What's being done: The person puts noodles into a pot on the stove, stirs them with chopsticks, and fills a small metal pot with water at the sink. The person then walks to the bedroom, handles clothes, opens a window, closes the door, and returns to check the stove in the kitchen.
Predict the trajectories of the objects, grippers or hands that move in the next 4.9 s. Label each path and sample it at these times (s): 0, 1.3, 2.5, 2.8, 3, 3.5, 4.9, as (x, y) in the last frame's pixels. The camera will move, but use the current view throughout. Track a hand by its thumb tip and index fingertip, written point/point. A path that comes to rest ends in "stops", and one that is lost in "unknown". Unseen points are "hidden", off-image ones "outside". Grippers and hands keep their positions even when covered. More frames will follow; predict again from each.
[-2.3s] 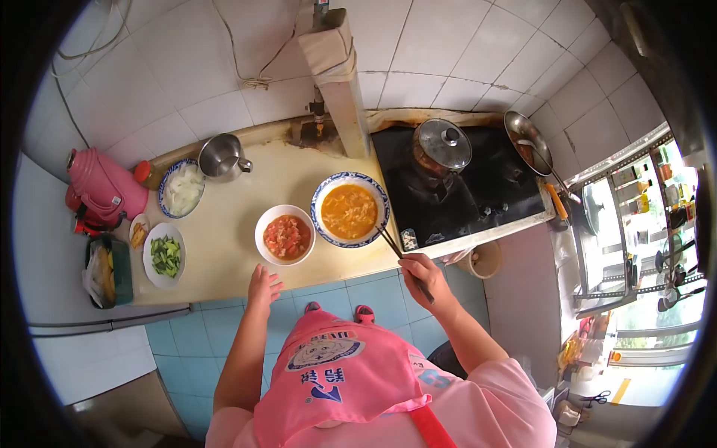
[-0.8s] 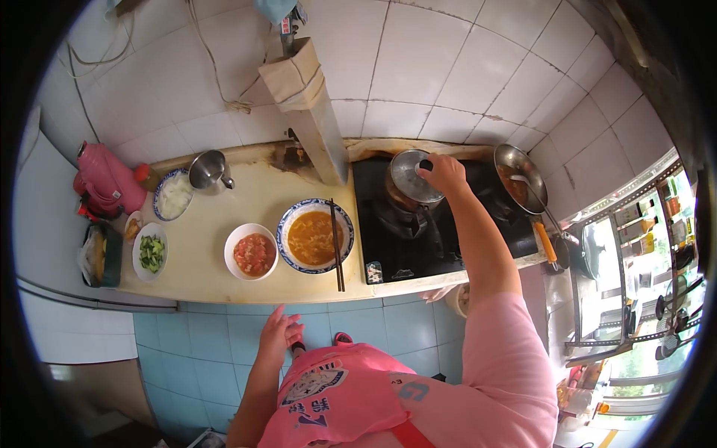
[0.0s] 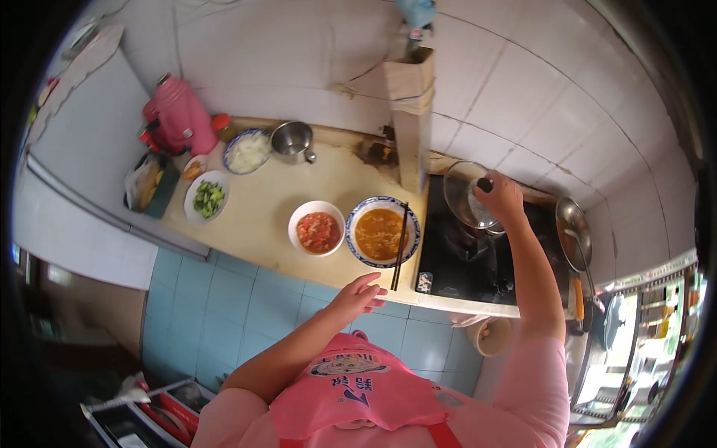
glass pot lid with black knob: (475, 194) (293, 138) stops
left hand: (376, 288)/(379, 275) (223, 198)/(235, 196) (70, 231)/(79, 225) (66, 233)/(73, 227) (66, 233)/(73, 226) (70, 226)/(76, 220) (137, 197)/(153, 192)
right hand: (478, 189)/(488, 179) (274, 133)/(282, 125) unknown

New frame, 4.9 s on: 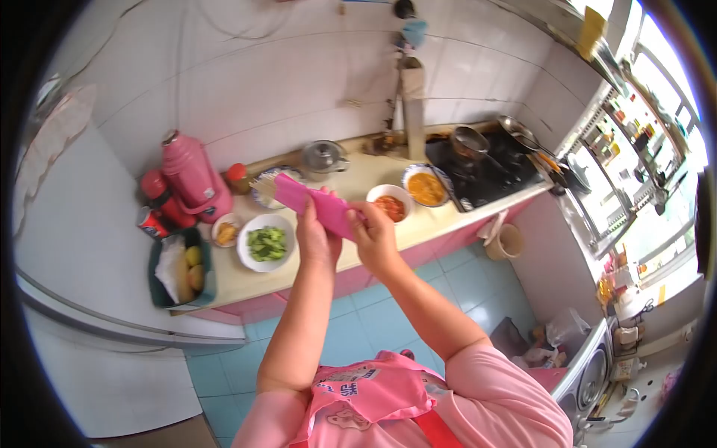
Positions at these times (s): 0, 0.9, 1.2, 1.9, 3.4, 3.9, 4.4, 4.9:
pink packet of dried noodles: (318, 206) (513, 192) (513, 172) (516, 145) (503, 148) (504, 145) (504, 150) (511, 148)
bunch of dried noodles: hidden hidden hidden (503, 125) (495, 117) (488, 116) (487, 130) (487, 133)
left hand: (305, 196)/(313, 190) (510, 189)/(511, 192) (513, 170)/(513, 175) (513, 140)/(515, 143) (505, 146)/(502, 151) (506, 143)/(503, 147) (504, 146)/(502, 151) (509, 143)/(508, 148)
right hand: (351, 212)/(350, 208) (524, 171)/(512, 173) (517, 147)/(506, 151) (497, 125)/(497, 128) (495, 92)/(494, 96) (487, 95)/(486, 100) (491, 111)/(484, 115) (487, 120)/(481, 117)

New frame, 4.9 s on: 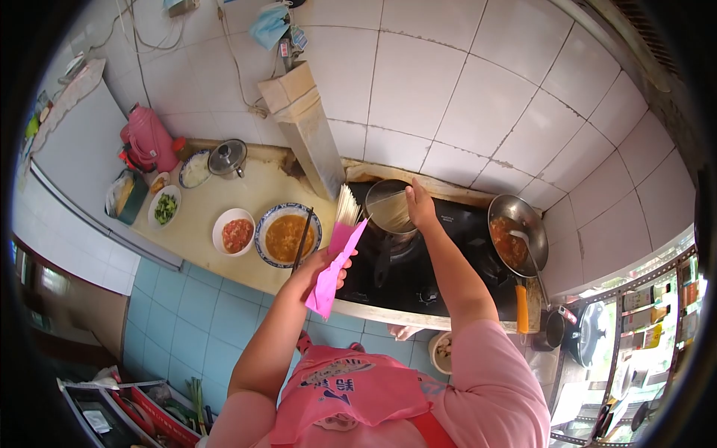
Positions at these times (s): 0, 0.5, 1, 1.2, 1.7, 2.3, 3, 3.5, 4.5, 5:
pink packet of dried noodles: (335, 256) (342, 254) (353, 254) (350, 256) (366, 257) (369, 252) (358, 254) (352, 252) (347, 247) (353, 247)
bunch of dried noodles: (391, 209) (391, 206) (402, 209) (415, 212) (415, 212) (415, 212) (415, 212) (415, 212) hidden hidden
bunch of dried noodles: hidden hidden hidden hidden hidden (392, 200) (400, 195) (429, 181) (408, 201) (406, 198)
left hand: (338, 247)/(352, 254) (344, 247)/(359, 253) (359, 246)/(367, 249) (354, 245)/(364, 248) (371, 248)/(380, 251) (376, 243)/(381, 248) (366, 252)/(375, 248) (360, 249)/(369, 249) (353, 239)/(365, 242) (361, 241)/(375, 242)
right hand: (407, 187)/(415, 179) (401, 186)/(415, 170) (414, 180)/(408, 185) (429, 179)/(421, 183) (378, 205)/(380, 217) (387, 191)/(383, 201) (402, 181)/(400, 186) (448, 158)/(444, 165) (435, 179)/(450, 172) (409, 176)/(408, 167)

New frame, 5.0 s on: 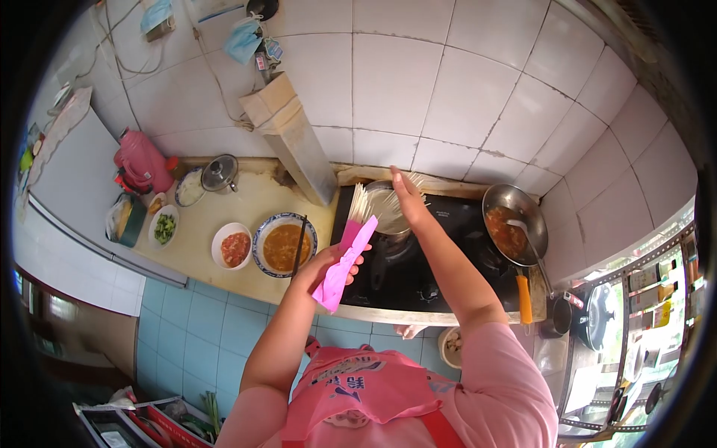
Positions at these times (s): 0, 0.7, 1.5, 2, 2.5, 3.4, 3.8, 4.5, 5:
pink packet of dried noodles: (344, 253) (358, 254) (277, 254) (145, 311) (91, 270) hidden (39, 135) (38, 145) hidden
left hand: (351, 247)/(366, 246) (371, 240)/(383, 243) (280, 238)/(284, 236) (145, 296)/(149, 298) (90, 265)/(93, 261) (57, 215)/(61, 208) (54, 218)/(58, 212) (69, 211)/(76, 206) (110, 256)/(120, 259)
right hand: (394, 177)/(395, 168) (383, 180)/(362, 191) (283, 293)/(280, 252) (159, 334)/(139, 316) (104, 279)/(90, 275) unknown

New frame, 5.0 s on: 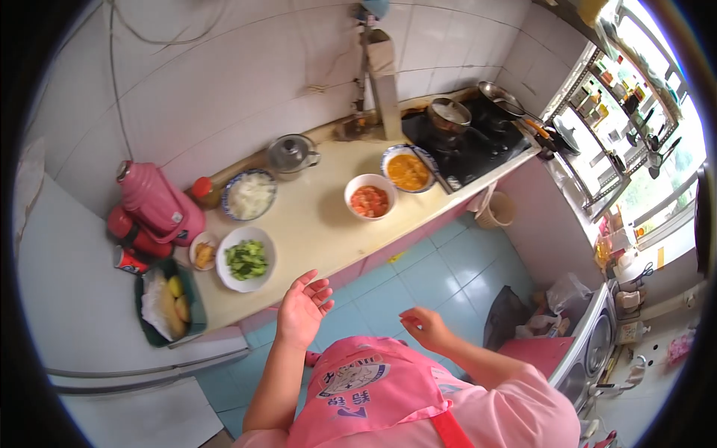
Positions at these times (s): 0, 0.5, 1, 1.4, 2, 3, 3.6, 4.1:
pair of dark chopsticks: (427, 166) (427, 166) (429, 164) (443, 178) (453, 173) (496, 120) (458, 103) (480, 98)
left hand: (298, 282)/(314, 273) (450, 212)/(446, 216) (456, 179)/(457, 183) (469, 191)/(474, 193) (474, 172)/(480, 168) (490, 158)/(492, 159) (499, 152)/(500, 151) (496, 148)/(498, 147)
right hand: (405, 325)/(403, 318) (497, 284)/(496, 280) (526, 249)/(524, 248) (530, 220)/(528, 219) (526, 189)/(523, 187) (509, 113)/(508, 110) (471, 95)/(470, 96) (490, 86)/(491, 87)

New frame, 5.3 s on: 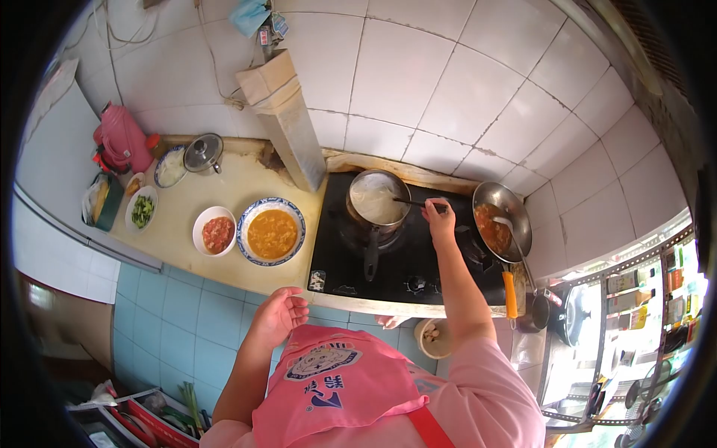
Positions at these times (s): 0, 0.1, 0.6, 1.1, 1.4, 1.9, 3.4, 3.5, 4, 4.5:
pair of dark chopsticks: (419, 204) (416, 205) (414, 203) (389, 217) (416, 209) (422, 242) (293, 233) stops
left hand: (283, 291)/(298, 291) (283, 290)/(298, 291) (278, 291)/(294, 292) (285, 287)/(300, 288) (284, 289)/(300, 291) (285, 288)/(300, 291) (242, 297)/(258, 299) (244, 296)/(259, 297) (277, 291)/(292, 294) (272, 294)/(286, 295)
right hand: (427, 201)/(428, 202) (429, 203)/(430, 204) (441, 213)/(439, 216) (399, 220)/(402, 218) (424, 214)/(427, 212) (429, 255)/(430, 249) (302, 262)/(290, 251) (310, 272)/(298, 260) (413, 282)/(427, 278) (411, 287)/(420, 274)

